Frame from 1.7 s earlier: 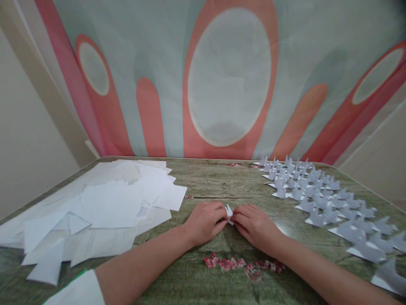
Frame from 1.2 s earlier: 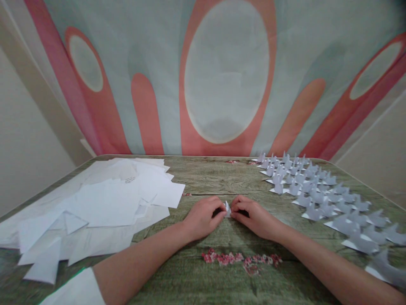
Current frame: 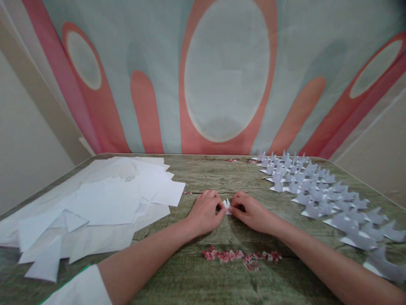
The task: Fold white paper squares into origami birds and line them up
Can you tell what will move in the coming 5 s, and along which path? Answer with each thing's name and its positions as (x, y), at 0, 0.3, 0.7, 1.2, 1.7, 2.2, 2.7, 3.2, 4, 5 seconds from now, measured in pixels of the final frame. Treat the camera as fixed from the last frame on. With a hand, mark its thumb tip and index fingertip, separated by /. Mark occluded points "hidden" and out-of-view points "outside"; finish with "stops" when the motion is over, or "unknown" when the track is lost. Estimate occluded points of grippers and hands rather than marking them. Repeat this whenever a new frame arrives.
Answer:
left hand: (225, 209)/(223, 211) (225, 210)/(223, 210) (226, 210)/(225, 206) (226, 211)/(228, 205) (224, 213)/(230, 211) (226, 220)/(230, 207) (226, 231)/(228, 214) (226, 228)/(228, 216) (226, 226)/(227, 217) (220, 215)/(222, 209)
right hand: (231, 210)/(235, 215) (232, 210)/(235, 213) (232, 210)/(234, 210) (232, 211)/(232, 211) (233, 210)/(232, 211) (237, 222)/(229, 215) (238, 222)/(231, 216) (240, 221)/(231, 216) (233, 212)/(226, 207) (236, 202)/(234, 198)

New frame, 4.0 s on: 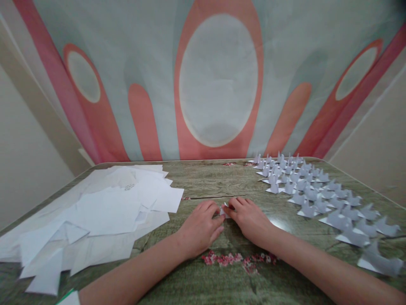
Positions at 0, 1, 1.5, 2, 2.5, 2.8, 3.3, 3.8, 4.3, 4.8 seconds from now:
white origami bird: (224, 210) (226, 208) (225, 210) (223, 219) stops
left hand: (224, 230)/(226, 221) (219, 219)/(221, 214) (217, 217)/(221, 211) (219, 223)/(222, 211) (218, 221)/(220, 213) (220, 222)/(222, 213) (223, 220)/(221, 222) (223, 218)/(223, 222) (224, 215)/(223, 220) (222, 213)/(220, 221)
right hand: (231, 216)/(225, 211) (234, 206)/(232, 202) (231, 211)/(230, 198) (227, 220)/(222, 209) (226, 219)/(222, 212) (230, 221)/(224, 213) (227, 216)/(227, 218) (226, 216)/(224, 219) (226, 212)/(227, 216) (225, 211)/(226, 216)

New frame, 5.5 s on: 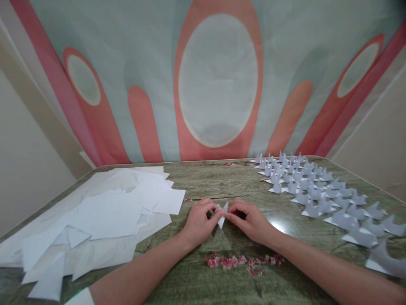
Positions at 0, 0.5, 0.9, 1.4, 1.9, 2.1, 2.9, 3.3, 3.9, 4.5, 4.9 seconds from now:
white origami bird: (221, 216) (221, 210) (223, 212) (226, 211) (226, 212) (226, 212) (228, 214) (225, 211) (246, 209) (284, 195) (283, 191)
left hand: (222, 212)/(219, 218) (220, 208)/(218, 214) (223, 211)/(220, 216) (220, 211)/(219, 216) (222, 215)/(222, 216) (224, 219)/(224, 215) (225, 226)/(227, 223) (218, 212)/(218, 215) stops
right hand: (227, 215)/(230, 220) (230, 208)/(227, 214) (229, 211)/(230, 216) (232, 209)/(233, 211) (232, 212)/(229, 216) (234, 213)/(229, 215) (234, 219)/(231, 215) (226, 215)/(232, 215) (254, 215)/(254, 216) (292, 201)/(294, 206) (289, 198)/(291, 203)

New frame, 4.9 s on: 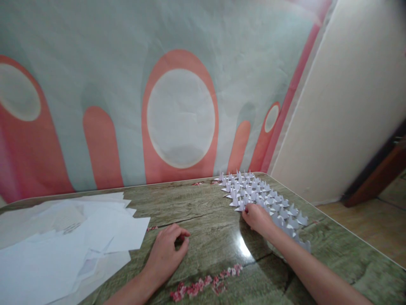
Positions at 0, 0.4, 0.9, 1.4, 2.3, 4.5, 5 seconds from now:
white origami bird: (241, 206) (241, 205) (241, 211) (208, 245) (217, 229) hidden hidden
left hand: (186, 240)/(188, 240) (186, 240)/(189, 240) (186, 240)/(189, 240) (202, 249)/(207, 248) (200, 249)/(196, 235) (181, 252)/(186, 242) (128, 261)/(145, 242)
right hand: (246, 212)/(247, 216) (244, 209)/(247, 212) (243, 215)/(244, 219) (207, 253)/(213, 264) (222, 233)/(226, 240) unknown

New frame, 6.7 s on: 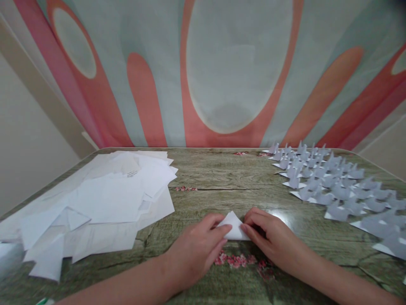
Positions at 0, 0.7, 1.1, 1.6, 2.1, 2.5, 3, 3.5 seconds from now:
left hand: (222, 243)/(235, 230) (225, 246)/(231, 237) (226, 247)/(230, 238) (225, 246)/(229, 236) stops
right hand: (246, 226)/(248, 236) (245, 225)/(249, 234) (243, 224)/(247, 233) (247, 241)/(241, 229) (247, 234)/(242, 234) (246, 230)/(240, 233) stops

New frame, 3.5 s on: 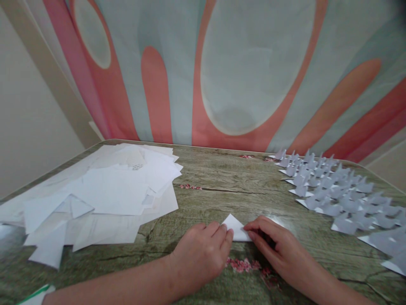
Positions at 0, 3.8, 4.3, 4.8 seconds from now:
white paper square: hidden (125, 202) (188, 243) (238, 229)
left hand: (228, 247)/(233, 236) (118, 215)/(127, 205) (168, 263)/(178, 252) unknown

